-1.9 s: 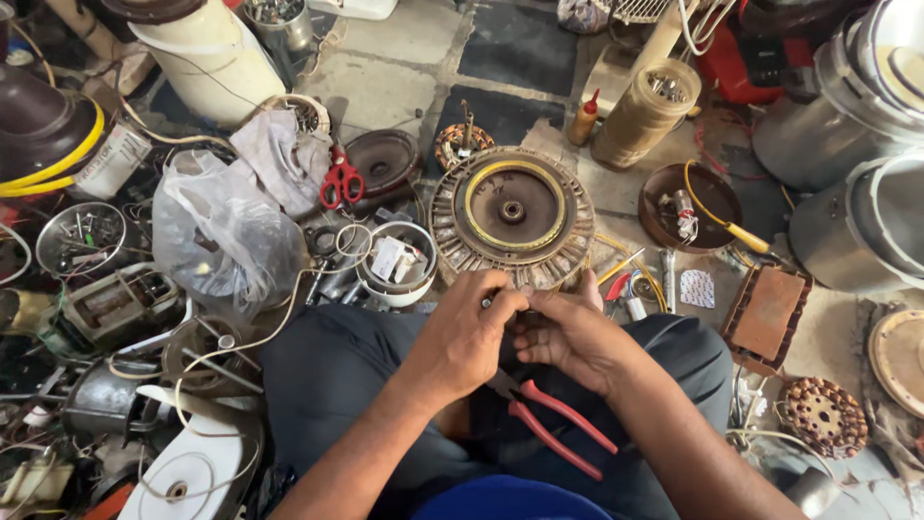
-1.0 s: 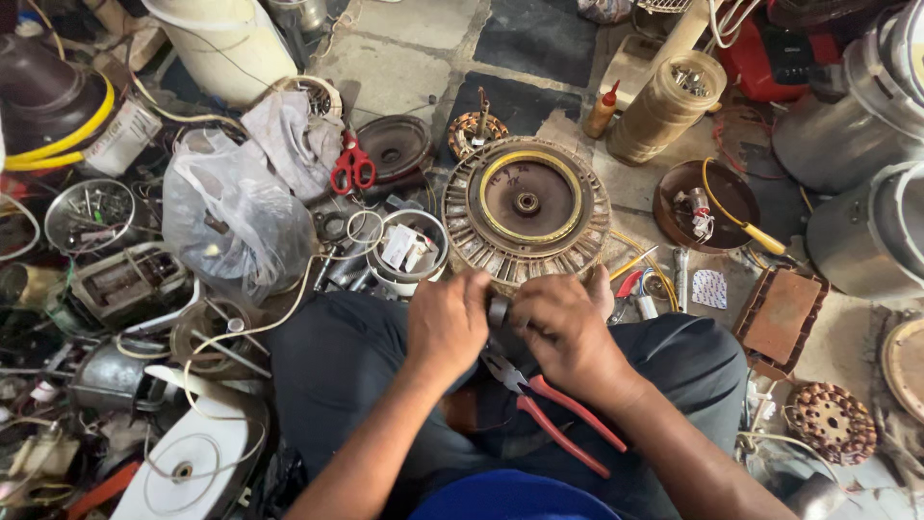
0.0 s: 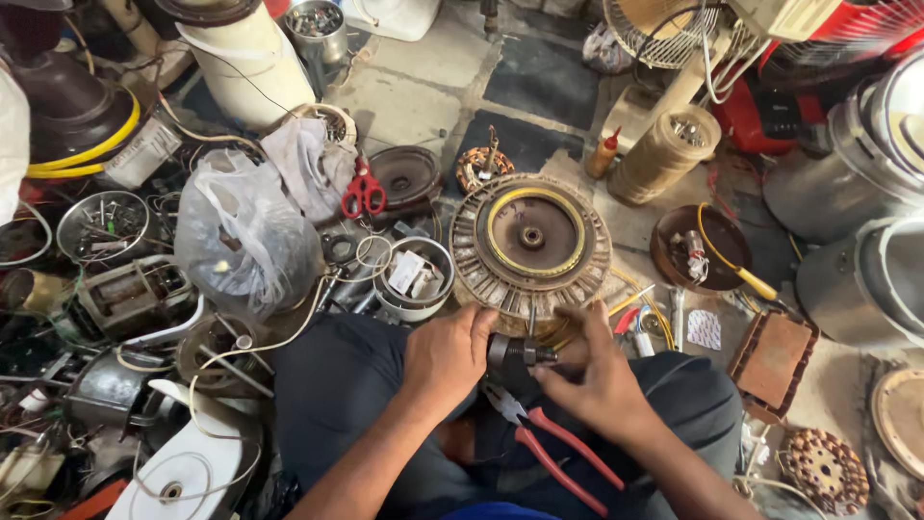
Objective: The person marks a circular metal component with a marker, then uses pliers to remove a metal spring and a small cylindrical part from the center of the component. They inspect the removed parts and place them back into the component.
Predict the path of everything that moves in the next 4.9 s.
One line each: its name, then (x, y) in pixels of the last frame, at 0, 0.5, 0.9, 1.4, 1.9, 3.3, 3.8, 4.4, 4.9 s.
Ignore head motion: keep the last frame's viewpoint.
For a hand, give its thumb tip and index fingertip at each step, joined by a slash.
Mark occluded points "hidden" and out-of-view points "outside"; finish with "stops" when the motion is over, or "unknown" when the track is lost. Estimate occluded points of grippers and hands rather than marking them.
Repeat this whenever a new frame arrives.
threaded T-handle puller screw: (484, 348) (480, 362) (477, 330) (494, 338) (477, 347) (482, 370) (485, 341) (465, 355) (476, 358)
cylindrical metal sleeve: (498, 352) (498, 366) (488, 335) (506, 334) (494, 359) (494, 366) (497, 345) (476, 352) (490, 355)
hex nut with rod handle: (530, 351) (524, 344) (520, 339) (517, 348) (514, 358) hidden (530, 350) (504, 351) hidden
left hand: (491, 313)/(481, 319) (488, 309)/(483, 332) (476, 294)/(469, 309) (514, 334)/(495, 328) (481, 308)/(485, 334) (494, 322)/(493, 337) (497, 306)/(482, 304) (469, 301)/(464, 320) (496, 349)/(477, 341)
right hand: (538, 375)/(558, 310) (535, 385)/(513, 354) (560, 325)/(577, 309) (535, 313)/(509, 352) (519, 375)/(513, 297) (555, 391)/(525, 359) (531, 375)/(523, 339) (538, 382)/(505, 361) (532, 343)/(503, 390)

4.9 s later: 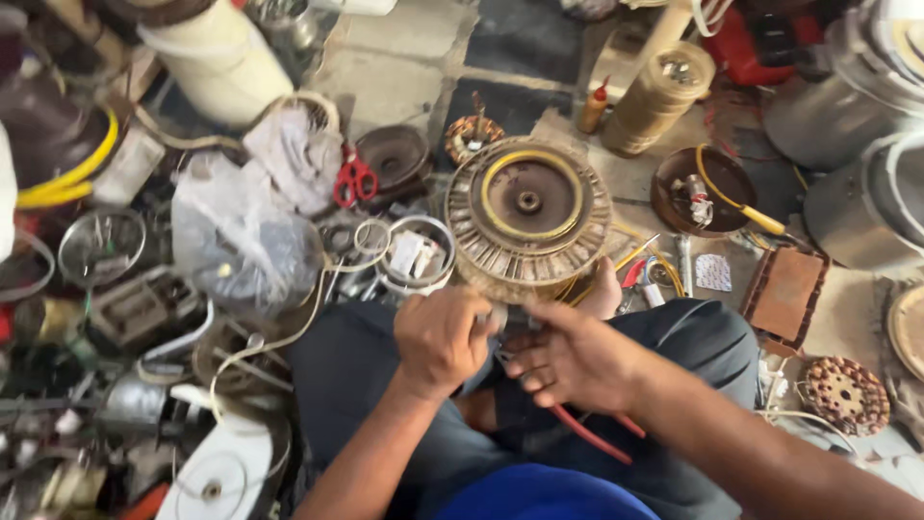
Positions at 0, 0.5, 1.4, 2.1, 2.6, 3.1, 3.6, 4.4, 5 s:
threaded T-handle puller screw: (481, 322) (483, 335) (506, 279) (462, 311) (472, 296) (479, 299) (477, 306) (470, 295) (478, 289)
cylindrical metal sleeve: (495, 318) (498, 334) (520, 289) (484, 328) (494, 307) (497, 314) (501, 328) (490, 307) (493, 291)
hex nut with rod handle: hidden hidden (550, 309) (507, 349) (512, 318) (523, 334) (525, 347) (516, 324) (515, 295)
left hand: (500, 310)/(480, 304) (482, 299)/(483, 317) (413, 286)/(411, 285) (488, 294)/(481, 305) (489, 272)/(475, 297) (494, 268)/(499, 281) (505, 300)/(502, 302) (486, 265)/(487, 289) (466, 246)/(488, 269)
right hand: (535, 302)/(511, 352) (525, 368)/(514, 326) (554, 283)/(536, 298) (481, 362)/(476, 361) (504, 326)/(516, 302) (535, 305)/(501, 352) (524, 331)/(500, 354) (505, 328)/(486, 335) (506, 335)/(523, 288)

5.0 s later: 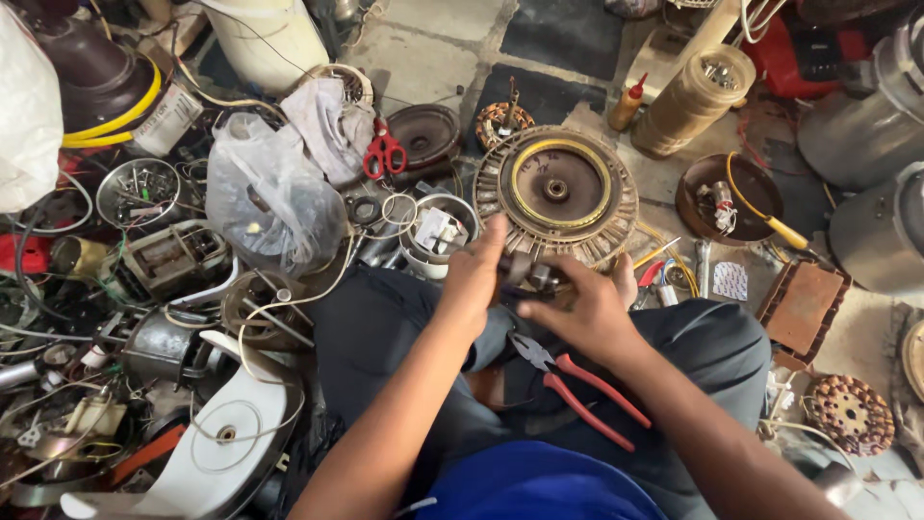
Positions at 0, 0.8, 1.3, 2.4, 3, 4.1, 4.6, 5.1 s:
threaded T-handle puller screw: (502, 266) (504, 272) (503, 264) (490, 266) (502, 269) (501, 254) (507, 264) (515, 248)
cylindrical metal sleeve: (518, 269) (519, 287) (515, 269) (512, 278) (520, 272) (518, 259) (525, 276) (531, 253)
hex nut with rod handle: (540, 274) (547, 306) (533, 275) (541, 290) hidden (549, 277) (550, 294) (559, 271)
left hand: (495, 221)/(514, 247) (515, 233)/(518, 266) (503, 221)/(499, 260) (501, 232)/(495, 268) (495, 233)/(508, 253) (506, 216)/(504, 253) (527, 238)/(522, 258) (524, 208)/(512, 250)
right hand: (528, 313)/(547, 268) (556, 283)/(536, 280) (545, 317)/(538, 284) (554, 297)/(528, 292) (546, 296)/(549, 260) (582, 265)/(573, 263) (555, 276)/(538, 277) (583, 254)/(534, 292)

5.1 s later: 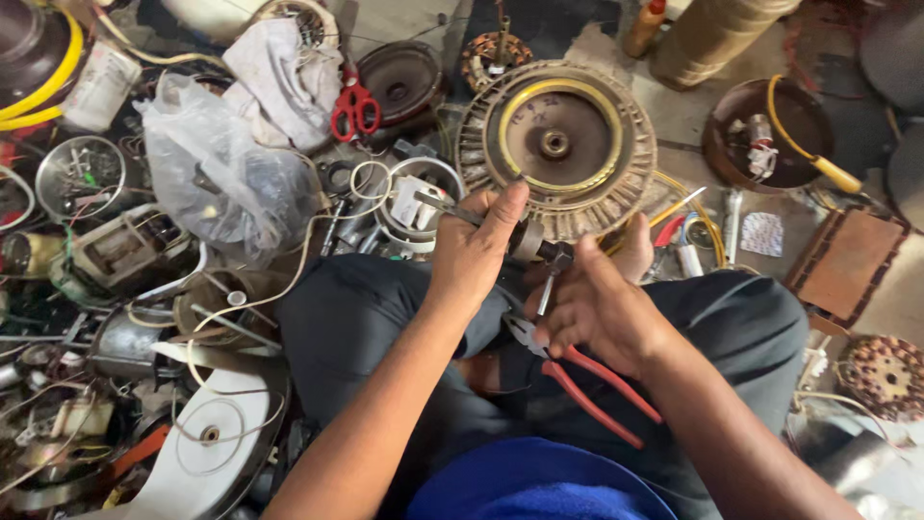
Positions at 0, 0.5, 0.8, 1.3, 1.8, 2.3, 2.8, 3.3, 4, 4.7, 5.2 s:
threaded T-handle puller screw: (508, 234) (508, 235) (516, 240) (521, 238) (553, 250) (462, 178) (443, 134) (365, 116) (358, 101) (462, 167) (457, 136)
cylindrical metal sleeve: (527, 240) (521, 242) (533, 245) (516, 235) (556, 248) (604, 209) (550, 154) stops
hex nut with rod handle: (559, 260) (558, 262) (575, 254) (593, 254) hidden hidden hidden hidden (641, 136) (543, 195) (632, 202)
left hand: (517, 187)/(505, 235) (512, 175)/(523, 213) (509, 183)/(517, 229) (487, 174)/(510, 211) (506, 195)/(537, 228) (394, 131)/(442, 169) (399, 80)/(423, 127) (311, 65)/(342, 97) (348, 80)/(337, 86) (480, 173)/(487, 154) (419, 114)/(408, 108)
right hand: (588, 240)/(531, 284) (532, 280)/(535, 266) (610, 242)/(615, 216) (581, 277)/(578, 278) (548, 268)/(553, 232) (600, 209)/(618, 189) (529, 166)/(533, 118) (528, 159)/(532, 110) (638, 134)/(639, 119) (546, 208)/(547, 205) (606, 203)/(629, 179)

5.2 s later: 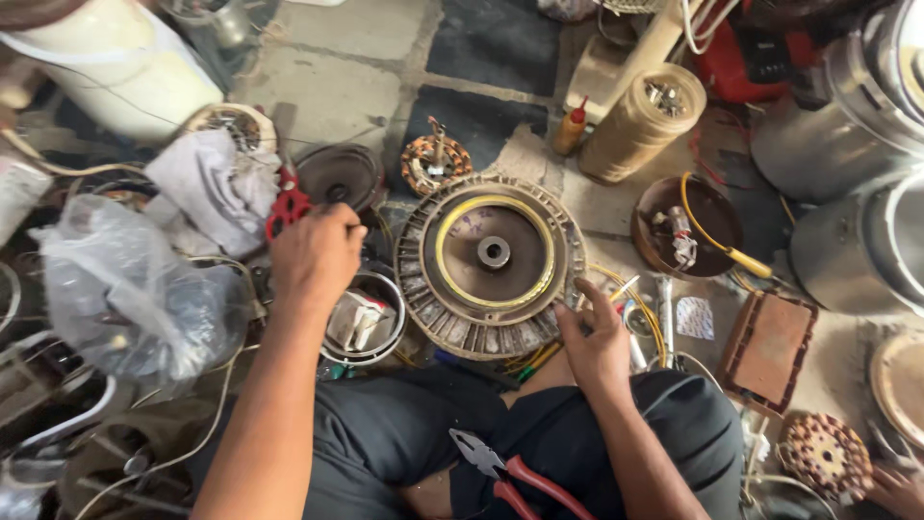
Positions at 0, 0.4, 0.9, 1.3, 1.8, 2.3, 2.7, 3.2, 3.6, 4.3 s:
threaded T-handle puller screw: (397, 270) (393, 244) (388, 213) (524, 378) (566, 346) (571, 381) (573, 393) (538, 367) (526, 364) (536, 383)
hex nut with rod handle: (583, 308) (592, 305) (593, 312) (558, 355) (465, 374) (455, 364) (480, 375) (506, 388) (486, 398) (506, 406)
left hand: (360, 231)/(348, 226) (361, 234)/(356, 224) (383, 221)/(366, 228) (533, 433)/(537, 408) (486, 390)/(475, 357) (472, 382)/(448, 349) (501, 398)/(485, 353) (533, 414)/(515, 360) (538, 408)/(507, 383) (547, 430)/(517, 388)
right hand: (558, 310)/(578, 283) (578, 300)/(589, 282) (617, 308)/(599, 306) (550, 366)/(530, 358) (572, 352)/(568, 336) (587, 377)/(574, 349) (583, 361)/(560, 335) (543, 374)/(531, 347) (537, 374)/(529, 353) (542, 382)/(533, 357)

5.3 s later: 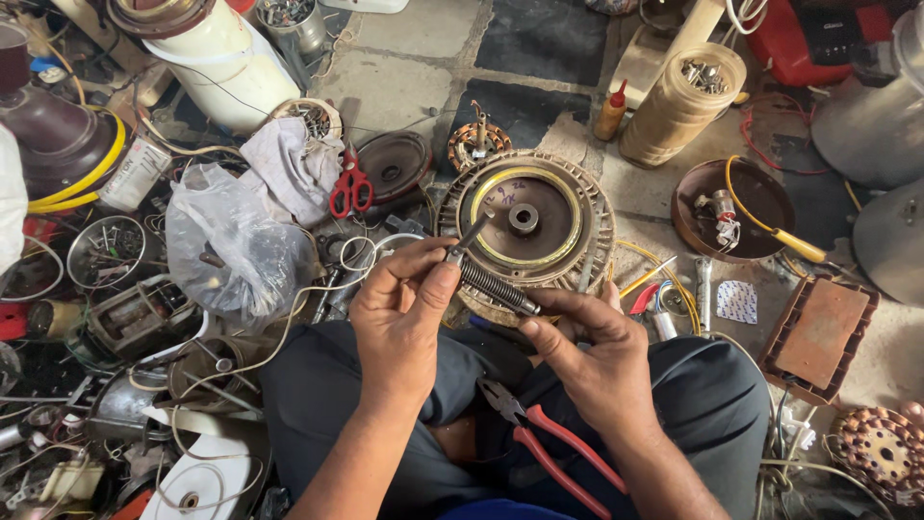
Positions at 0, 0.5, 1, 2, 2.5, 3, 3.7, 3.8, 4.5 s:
threaded T-handle puller screw: (488, 282) (492, 282) (499, 289) (519, 190) (503, 188) (530, 184) (512, 242) (510, 242) (522, 259)
hex nut with rod handle: hidden hidden hidden (627, 282) (640, 272) (663, 244) (615, 275) (621, 270) (612, 266)
left hand: (449, 272)/(441, 259) (456, 276)/(451, 261) (469, 283)/(467, 260) (516, 181)/(512, 155) (493, 180)/(484, 152) (513, 179)/(505, 149) (467, 247)/(472, 215) (465, 247)/(467, 216) (478, 269)/(476, 226)
right hand: (527, 328)/(537, 300) (533, 319)/(537, 306) (532, 308)/(534, 301) (644, 248)/(639, 250) (651, 254)/(658, 245) (662, 246)/(669, 227) (628, 276)/(613, 244) (624, 281)/(617, 237) (623, 288)/(617, 241)

